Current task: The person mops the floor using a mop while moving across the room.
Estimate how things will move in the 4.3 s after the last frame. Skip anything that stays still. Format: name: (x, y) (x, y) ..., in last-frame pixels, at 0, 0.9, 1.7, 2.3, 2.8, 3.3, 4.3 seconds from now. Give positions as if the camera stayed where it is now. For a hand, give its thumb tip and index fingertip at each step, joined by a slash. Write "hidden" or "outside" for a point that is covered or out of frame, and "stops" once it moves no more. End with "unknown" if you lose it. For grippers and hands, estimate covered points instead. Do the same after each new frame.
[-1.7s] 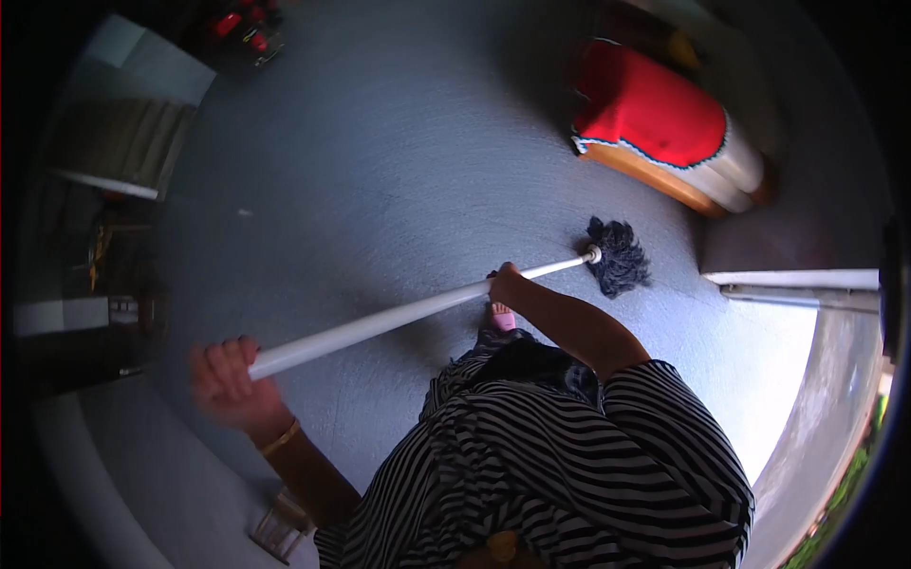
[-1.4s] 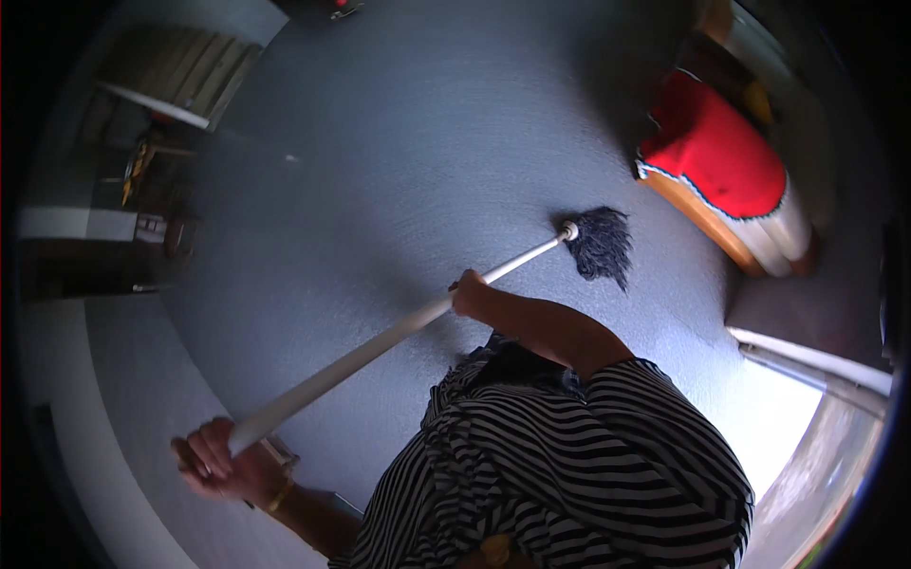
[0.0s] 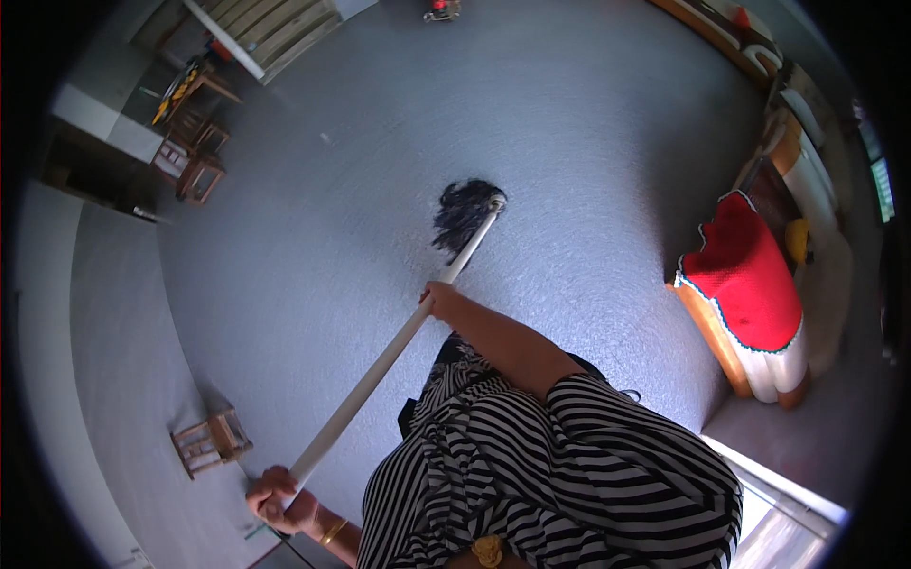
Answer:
white-handled mop with dark strings: (443, 280) (523, 226) (397, 164) (321, 218) (356, 183) (443, 117) (571, 131)
left hand: (269, 504)/(269, 491) (320, 111)/(337, 109) (163, 215)/(178, 229) (101, 391)/(96, 378) (136, 356)/(154, 342) (278, 148)/(287, 151) (440, 25)/(451, 36)
right hand: (427, 286)/(427, 290) (560, 247)/(559, 248) (425, 185)/(420, 187) (315, 273)/(318, 276) (346, 234)/(350, 237) (449, 139)/(451, 143) (592, 181)/(590, 185)

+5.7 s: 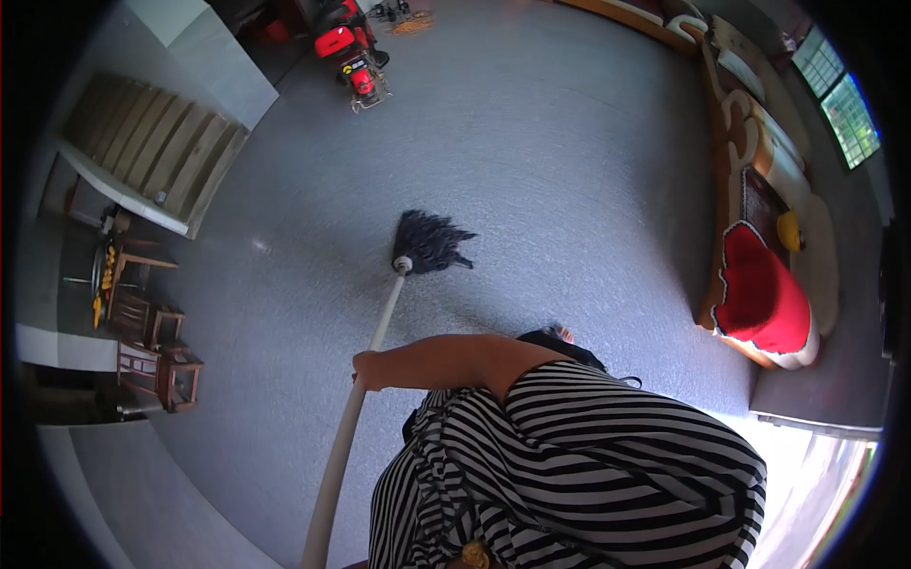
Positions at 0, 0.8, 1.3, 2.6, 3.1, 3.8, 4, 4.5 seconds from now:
white-handled mop with dark strings: (376, 344) (442, 264) (553, 197) (609, 174) (450, 144) (361, 166) (377, 166) (447, 126)
left hand: outside (266, 486)/(263, 462) (405, 213)/(405, 214) (530, 61)/(522, 84) (289, 112)/(296, 135) (172, 264)/(178, 259) (185, 266)/(196, 268) (316, 148)/(324, 151)
right hand: (359, 363)/(360, 366) (421, 266)/(425, 271) (537, 204)/(537, 211) (607, 213)/(604, 213) (457, 177)/(451, 180) (345, 232)/(345, 234) (358, 229)/(360, 232) (439, 153)/(440, 157)

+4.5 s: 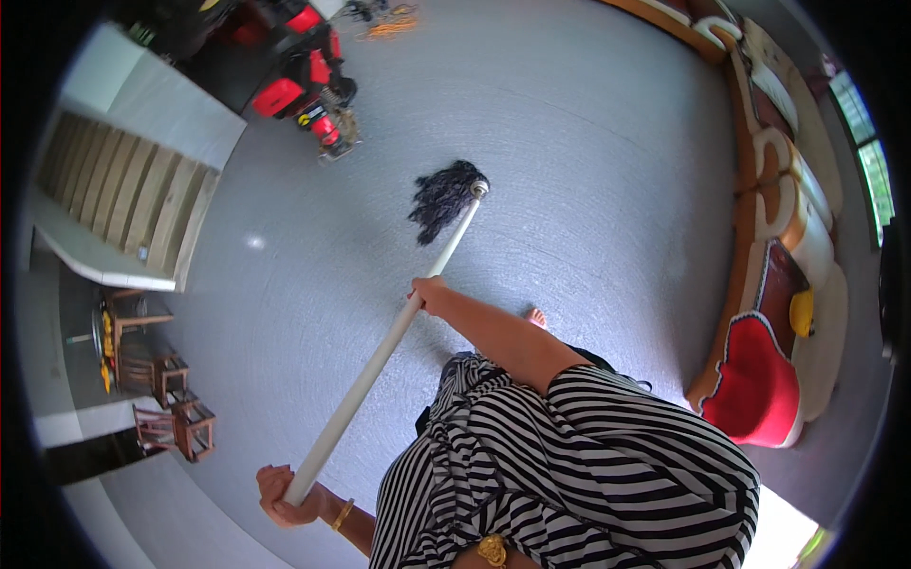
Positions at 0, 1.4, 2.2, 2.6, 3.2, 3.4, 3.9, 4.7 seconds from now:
white-handled mop with dark strings: (411, 307) (648, 283) (420, 232) (351, 239) (368, 225) (408, 184) (499, 138) (667, 201)
left hand: (278, 503)/(283, 487) (592, 177)/(603, 189) (163, 350)/(188, 351) (194, 512)/(212, 479) (179, 461)/(194, 444) (196, 372)/(214, 363) (308, 141)/(322, 145) (620, 114)/(622, 117)
right hand: (413, 285)/(415, 288) (638, 290)/(634, 291) (416, 248)/(415, 246) (344, 290)/(344, 293) (347, 268)/(350, 270) (382, 223)/(382, 227) (491, 152)/(491, 156) (663, 229)/(663, 231)

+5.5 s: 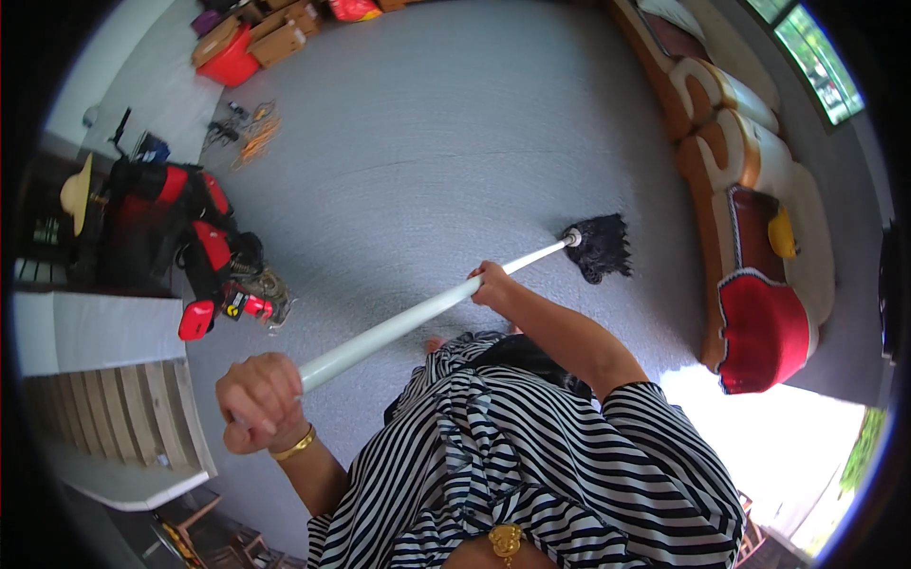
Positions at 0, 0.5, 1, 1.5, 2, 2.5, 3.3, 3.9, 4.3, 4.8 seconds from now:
white-handled mop with dark strings: (465, 289) (350, 306) (362, 288) (479, 204) (607, 189) (691, 256) (502, 238) (357, 299) (300, 332) (315, 333)
left hand: (247, 432)/(271, 430) (336, 538)/(347, 535) outside outside (238, 567)/(169, 515) (195, 506)/(110, 399) (196, 285)/(208, 192) (214, 541)/(218, 518) outside (350, 565)/(326, 537)
right hand: (480, 267)/(480, 269) (369, 274)/(374, 273) (339, 279)/(338, 278) (445, 208)/(444, 215) (576, 182)/(581, 186) (673, 234)/(667, 240) (529, 234)/(526, 234) (349, 309)/(348, 311) (304, 360)/(306, 360) (320, 333)/(323, 330)

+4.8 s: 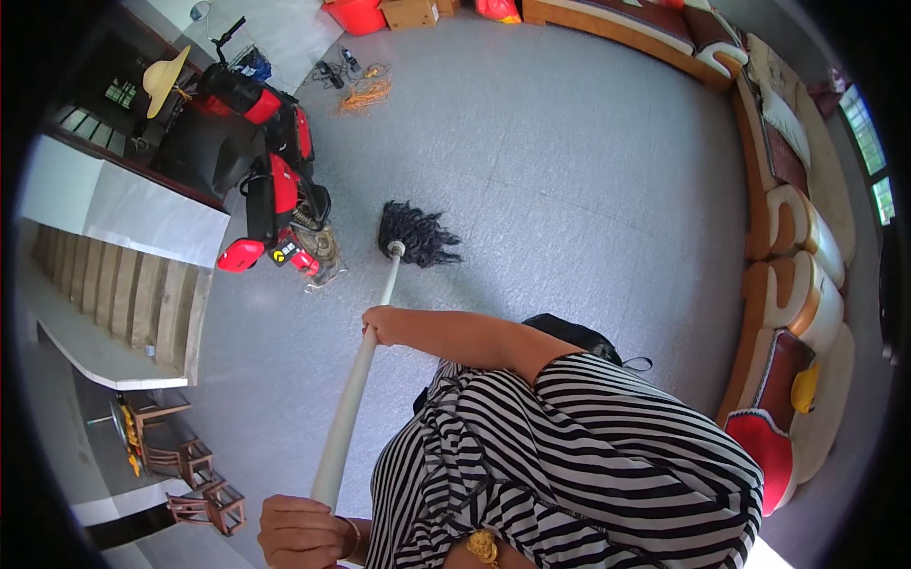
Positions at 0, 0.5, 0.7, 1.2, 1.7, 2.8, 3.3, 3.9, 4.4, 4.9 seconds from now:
white-handled mop with dark strings: (370, 339) (461, 271) (507, 252) (621, 239) (687, 301) (530, 162) (399, 173) (352, 218) (374, 214) (460, 127)
left hand: outside/(337, 552) (445, 474)/(428, 464) (458, 411)/(445, 410) (566, 292)/(552, 289) (660, 285)/(656, 275) (349, 75)/(352, 109) (204, 240)/(228, 261) (236, 384)/(232, 369) (234, 372)/(228, 365) (293, 163)/(293, 158)
right hand: (364, 322)/(367, 320) (445, 257)/(448, 256) (491, 234)/(493, 233) (614, 225)/(613, 228) (682, 302)/(681, 304) (542, 192)/(540, 190) (421, 189)/(416, 190) (342, 270)/(344, 273) (354, 250)/(358, 255) (435, 152)/(435, 157)

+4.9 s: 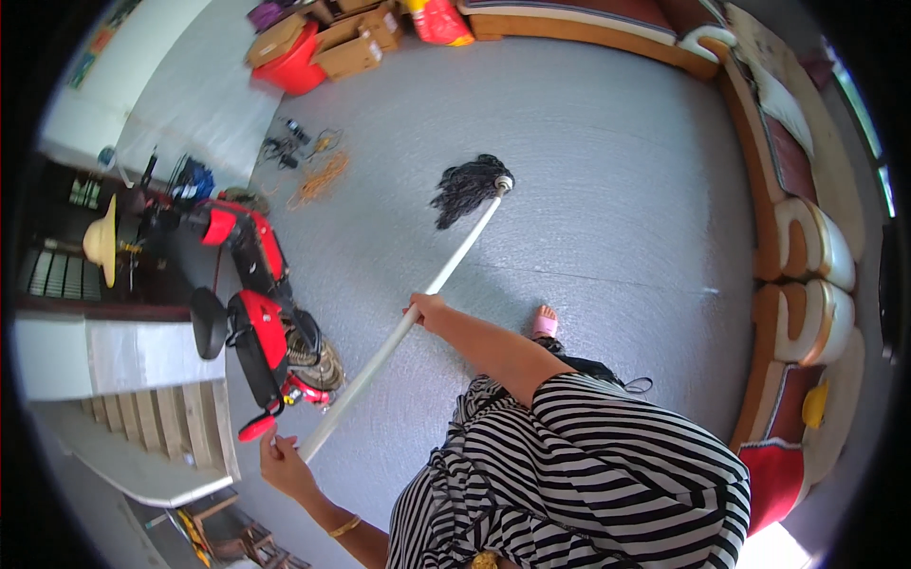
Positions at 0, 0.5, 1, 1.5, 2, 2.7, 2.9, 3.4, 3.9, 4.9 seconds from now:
white-handled mop with dark strings: (433, 289) (555, 249) (597, 289) (482, 306) (416, 368) (394, 380) (387, 366) (409, 265) (495, 208) (653, 242)
left hand: (279, 439)/(276, 428) (402, 261)/(409, 249) (497, 278)/(475, 277) (346, 382)/(332, 384) (373, 542)/(365, 549) (436, 550)/(427, 545) (418, 534)/(403, 525) (360, 451)/(342, 419) (414, 308)/(414, 272) (572, 192)/(592, 188)
right hand: (412, 300)/(414, 303) (562, 238)/(563, 241) (608, 284)/(603, 283) (500, 283)/(497, 283) (415, 377)/(409, 380) (392, 403)/(399, 405) (381, 386)/(389, 388) (389, 286)/(395, 289) (489, 195)/(496, 200) (654, 247)/(655, 252)

